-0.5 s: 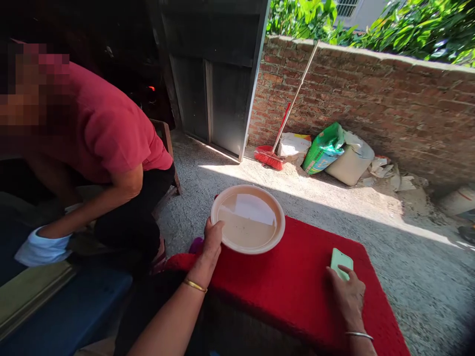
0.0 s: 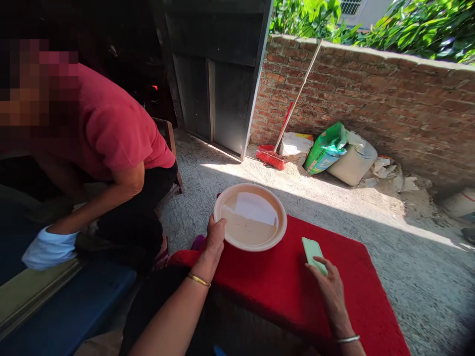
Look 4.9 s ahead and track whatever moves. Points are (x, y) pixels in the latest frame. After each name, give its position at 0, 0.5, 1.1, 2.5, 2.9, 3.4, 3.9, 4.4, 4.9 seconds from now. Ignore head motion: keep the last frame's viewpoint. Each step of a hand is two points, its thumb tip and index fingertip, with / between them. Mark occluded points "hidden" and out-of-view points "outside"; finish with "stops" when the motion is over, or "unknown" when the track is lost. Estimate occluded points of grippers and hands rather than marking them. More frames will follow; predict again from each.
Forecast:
light green scrub brush: (315, 256) (317, 262) (320, 269) (310, 295) (254, 310) (249, 315) (261, 304) (259, 274) (272, 297)

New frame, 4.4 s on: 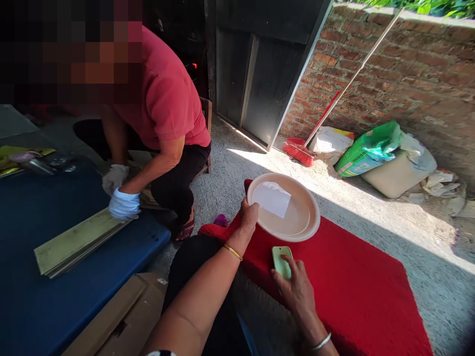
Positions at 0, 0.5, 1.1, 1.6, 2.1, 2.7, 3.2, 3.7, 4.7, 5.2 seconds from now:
light green scrub brush: (282, 262) (292, 286) (305, 320) (333, 312) (339, 301) (289, 278) (364, 326) (248, 246) (262, 244) (376, 301)
left hand: (258, 206)/(254, 193) (257, 205)/(255, 195) (264, 220)/(258, 209) (334, 327)/(338, 295) (341, 324)/(342, 289) (292, 297)/(290, 273) (367, 354)/(359, 315) (256, 257)/(250, 240) (268, 255)/(263, 239) (384, 322)/(367, 292)

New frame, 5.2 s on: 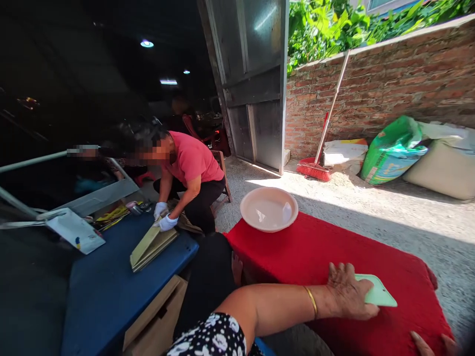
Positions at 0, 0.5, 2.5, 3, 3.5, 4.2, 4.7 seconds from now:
light green scrub brush: (373, 291) (260, 242) (309, 248) (338, 266) (339, 256) (388, 288) (314, 241)
left hand: (380, 311)/(366, 285) (263, 250)/(262, 239) (314, 260)/(309, 247) (345, 282)/(334, 263) (344, 270)/(339, 256) (393, 306)/(382, 282) (319, 251)/(315, 241)

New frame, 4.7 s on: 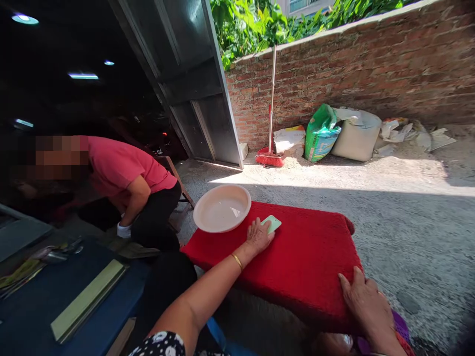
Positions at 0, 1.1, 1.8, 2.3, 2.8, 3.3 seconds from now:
light green scrub brush: (269, 225) (258, 220) (314, 225) (282, 216) (305, 212) (274, 220)
left hand: (274, 234)/(271, 224) (264, 226)/(261, 218) (317, 235)/(312, 223) (288, 223)/(282, 215) (309, 221)/(304, 212) (278, 228)/(275, 218)

